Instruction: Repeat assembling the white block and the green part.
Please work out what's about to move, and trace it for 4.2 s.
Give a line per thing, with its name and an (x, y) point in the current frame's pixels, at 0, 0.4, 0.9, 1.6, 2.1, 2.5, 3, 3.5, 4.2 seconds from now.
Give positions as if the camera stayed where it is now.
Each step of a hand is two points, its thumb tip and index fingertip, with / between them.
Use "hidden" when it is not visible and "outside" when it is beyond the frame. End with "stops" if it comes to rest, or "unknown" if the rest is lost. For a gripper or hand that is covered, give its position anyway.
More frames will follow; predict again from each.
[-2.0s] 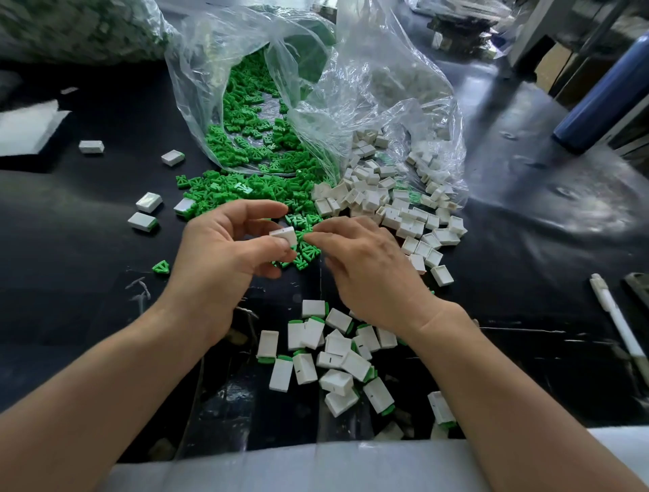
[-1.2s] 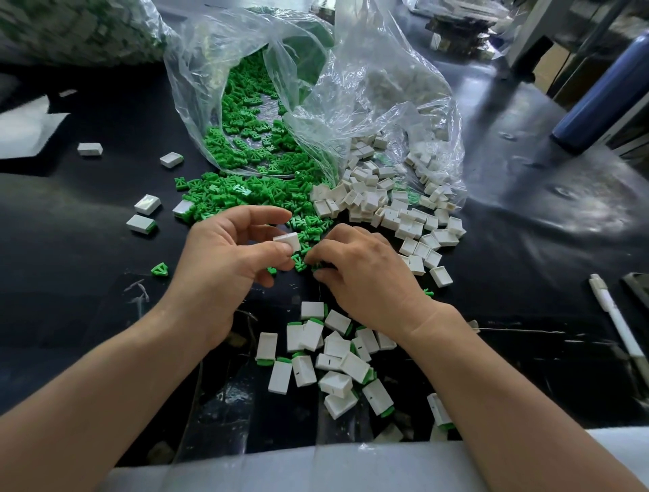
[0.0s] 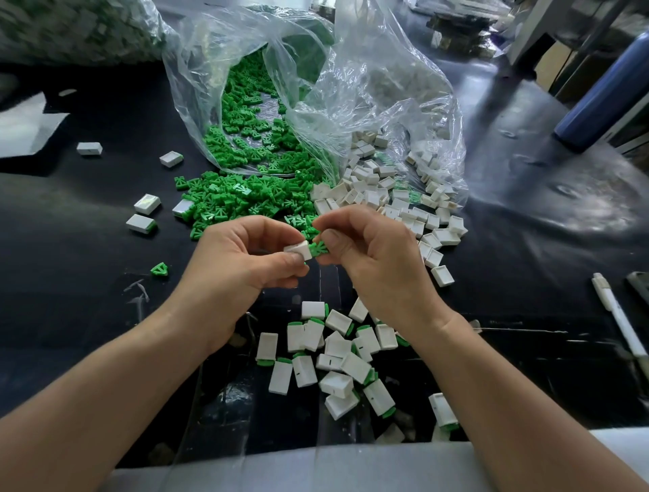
white plastic block: (298, 251) (287, 247) (303, 253) (296, 248) (299, 247) (299, 269) (299, 265) (308, 251) (304, 258)
green plastic clip: (318, 249) (325, 247) (321, 248) (309, 244) (310, 247) (310, 268) (314, 259) (319, 248) (315, 256)
left hand: (309, 257)/(308, 243) (305, 253)/(314, 237) (317, 264)/(319, 244) (313, 256)/(308, 230) (313, 254)/(309, 229) (318, 279)/(318, 231) (317, 283)/(315, 218) (316, 268)/(315, 215) (317, 271)/(315, 213)
right hand: (320, 233)/(309, 221) (325, 230)/(309, 224) (322, 231)/(313, 220) (310, 237)/(298, 237) (308, 241)/(308, 263) (309, 263)/(323, 280) (302, 263)/(319, 281) (318, 213)/(292, 279) (308, 226)/(285, 269)

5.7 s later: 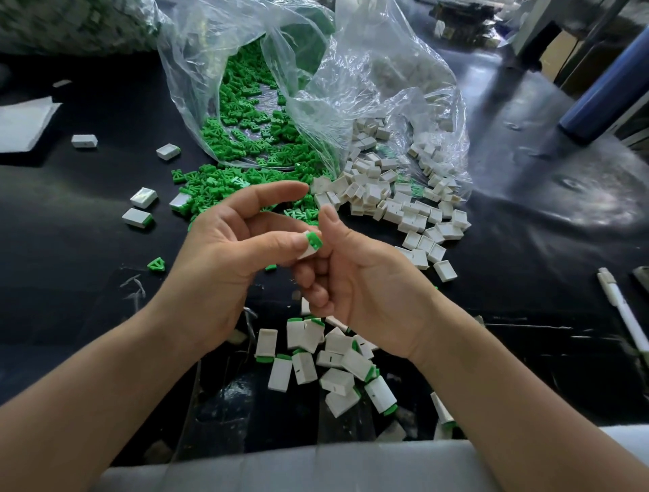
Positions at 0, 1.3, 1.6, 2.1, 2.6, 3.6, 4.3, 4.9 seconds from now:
white plastic block: (307, 246) hidden hidden hidden (314, 264) (393, 360) stops
green plastic clip: (314, 239) hidden hidden hidden (322, 253) (391, 376) stops
left hand: (306, 244)/(312, 192) (308, 261)/(318, 200) (307, 263)/(319, 204) (309, 261)/(320, 203) (321, 262)/(320, 214) (304, 239)/(310, 222) stops
right hand: (320, 213)/(295, 262) (303, 227)/(279, 259) (301, 228)/(282, 259) (304, 224)/(282, 268) (359, 192)/(355, 235) (366, 264)/(339, 254) (393, 226)/(385, 224) (379, 245)/(381, 246)

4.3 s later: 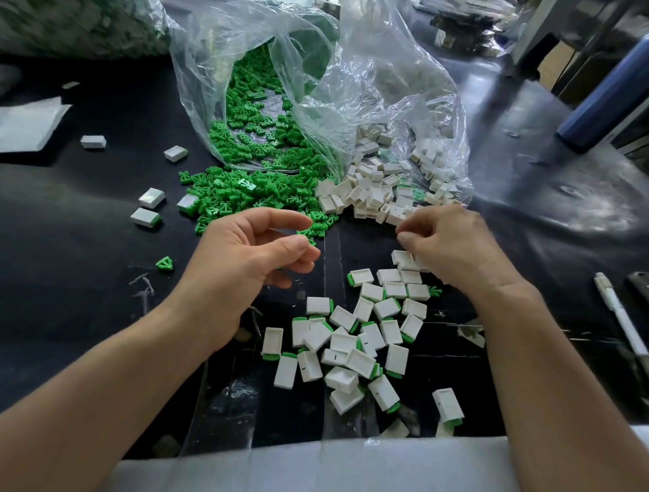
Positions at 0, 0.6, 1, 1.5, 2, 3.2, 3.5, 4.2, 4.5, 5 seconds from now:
white plastic block: (403, 258) (399, 258) (321, 258) (284, 222) (296, 235) (309, 251) (308, 249) (305, 282) (307, 261) (307, 257)
green plastic clip: hidden hidden hidden (304, 261) (315, 270) (316, 244) (317, 246) (318, 277) (315, 258) (315, 254)
left hand: (308, 240)/(317, 224) (306, 240)/(315, 225) (328, 268)/(328, 227) (290, 225)/(288, 213) (300, 244)/(300, 225) (321, 255)/(321, 234) (320, 256)/(318, 229) (312, 287)/(330, 228) (319, 265)/(311, 214) (317, 265)/(309, 209)
right hand: (396, 229)/(388, 227) (381, 247)/(384, 249) (314, 249)/(322, 244) (309, 262)/(288, 240) (314, 270)/(300, 251) (316, 245)/(306, 237) (314, 244)/(320, 262) (318, 274)/(326, 285) (319, 252)/(320, 267) (316, 254)/(322, 273)

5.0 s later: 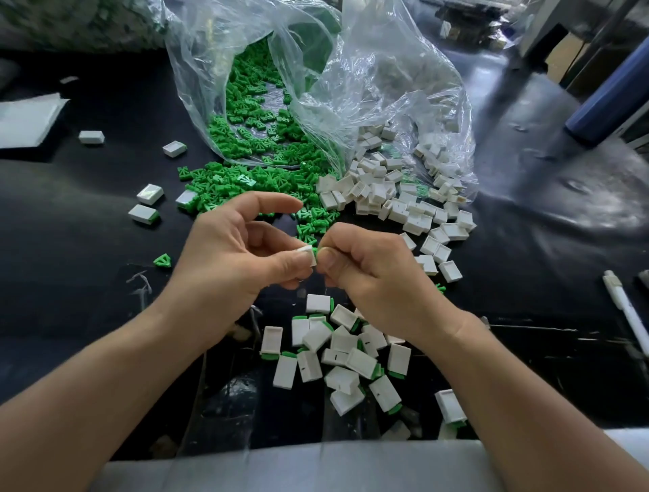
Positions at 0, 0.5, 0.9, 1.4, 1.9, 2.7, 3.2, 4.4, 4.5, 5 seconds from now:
white plastic block: (306, 255) (305, 256) (314, 241) (313, 245) (318, 248) (314, 259) hidden hidden (316, 260) (333, 304)
green plastic clip: (315, 252) (322, 243) (329, 235) (325, 241) (322, 237) (313, 246) hidden hidden hidden (347, 300)
left hand: (317, 263)/(308, 205) (325, 270)/(319, 203) (319, 248)/(317, 198) (326, 257)/(330, 207) (339, 257)/(327, 195) (311, 256)/(329, 218) (330, 278)/(330, 224) (319, 264)/(327, 224) (328, 262)/(329, 220) (350, 285)/(348, 248)
right hand: (316, 252)/(323, 271) (315, 255)/(320, 273) (338, 209)/(292, 270) (322, 222)/(295, 269) (323, 211)/(280, 274) (316, 224)/(289, 277) (306, 230)/(299, 279) (307, 228)/(285, 263) (312, 221)/(294, 274) (398, 185)/(395, 198)

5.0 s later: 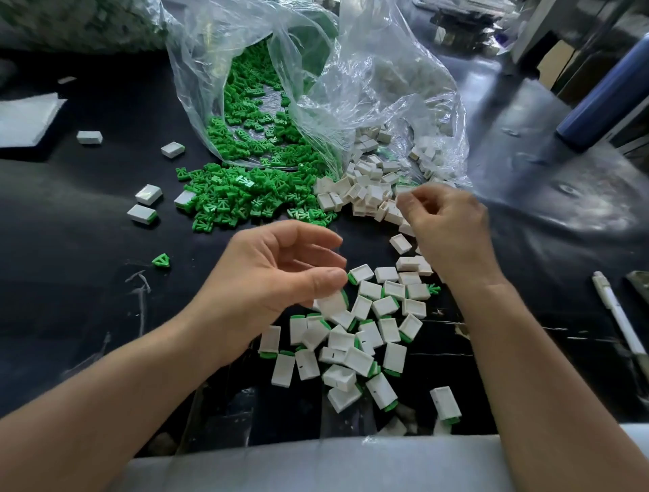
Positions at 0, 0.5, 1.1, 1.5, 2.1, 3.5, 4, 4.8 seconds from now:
white plastic block: (331, 303) (358, 303) (358, 303) (358, 303) (358, 303) (358, 303) hidden hidden
white plastic block: (401, 243) (389, 218) (284, 224) (287, 225) (302, 236) (309, 242) (308, 262) (316, 239)
green plastic clip: hidden hidden hidden (314, 252) (332, 229) (320, 239) (318, 262) (331, 235)
left hand: (348, 283)/(346, 248) (303, 241)/(304, 210) (290, 230)/(289, 210) (292, 233)/(296, 210) (303, 242)/(309, 228) (317, 250)/(321, 220) (324, 267)/(324, 219) (323, 250)/(321, 198)
right hand: (395, 187)/(391, 200) (373, 219)/(380, 209) (309, 248)/(293, 207) (322, 242)/(314, 219) (326, 232)/(335, 228) (318, 237)/(312, 236) (317, 257)/(325, 274) (342, 204)/(296, 264)

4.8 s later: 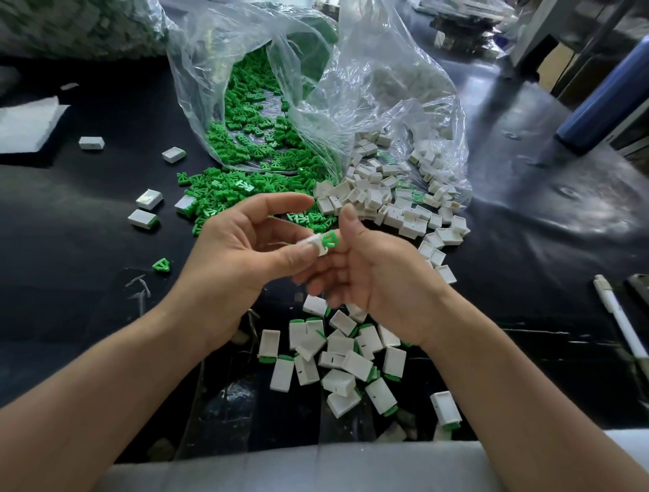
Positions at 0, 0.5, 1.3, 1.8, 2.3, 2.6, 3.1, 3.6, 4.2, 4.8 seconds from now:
white plastic block: (312, 244) (313, 248) (316, 257) hidden hidden hidden hidden (319, 249) (312, 253) (329, 272)
green plastic clip: (330, 239) (323, 248) (315, 246) hidden hidden hidden hidden (322, 237) (314, 245) (333, 261)
left hand: (321, 254)/(319, 203) (326, 257)/(326, 210) (317, 251)/(325, 210) (334, 251)/(322, 207) (332, 267)/(321, 210) (320, 268)/(320, 212) (323, 265)/(318, 214) (314, 244)/(313, 199) (324, 260)/(316, 207) (340, 268)/(337, 227)
right hand: (340, 209)/(295, 268) (313, 221)/(295, 272) (318, 225)/(291, 271) (309, 224)/(290, 267) (307, 224)/(287, 257) (307, 225)/(287, 260) (303, 226)/(279, 254) (339, 201)/(300, 274) (312, 241)/(317, 248) (364, 207)/(359, 212)

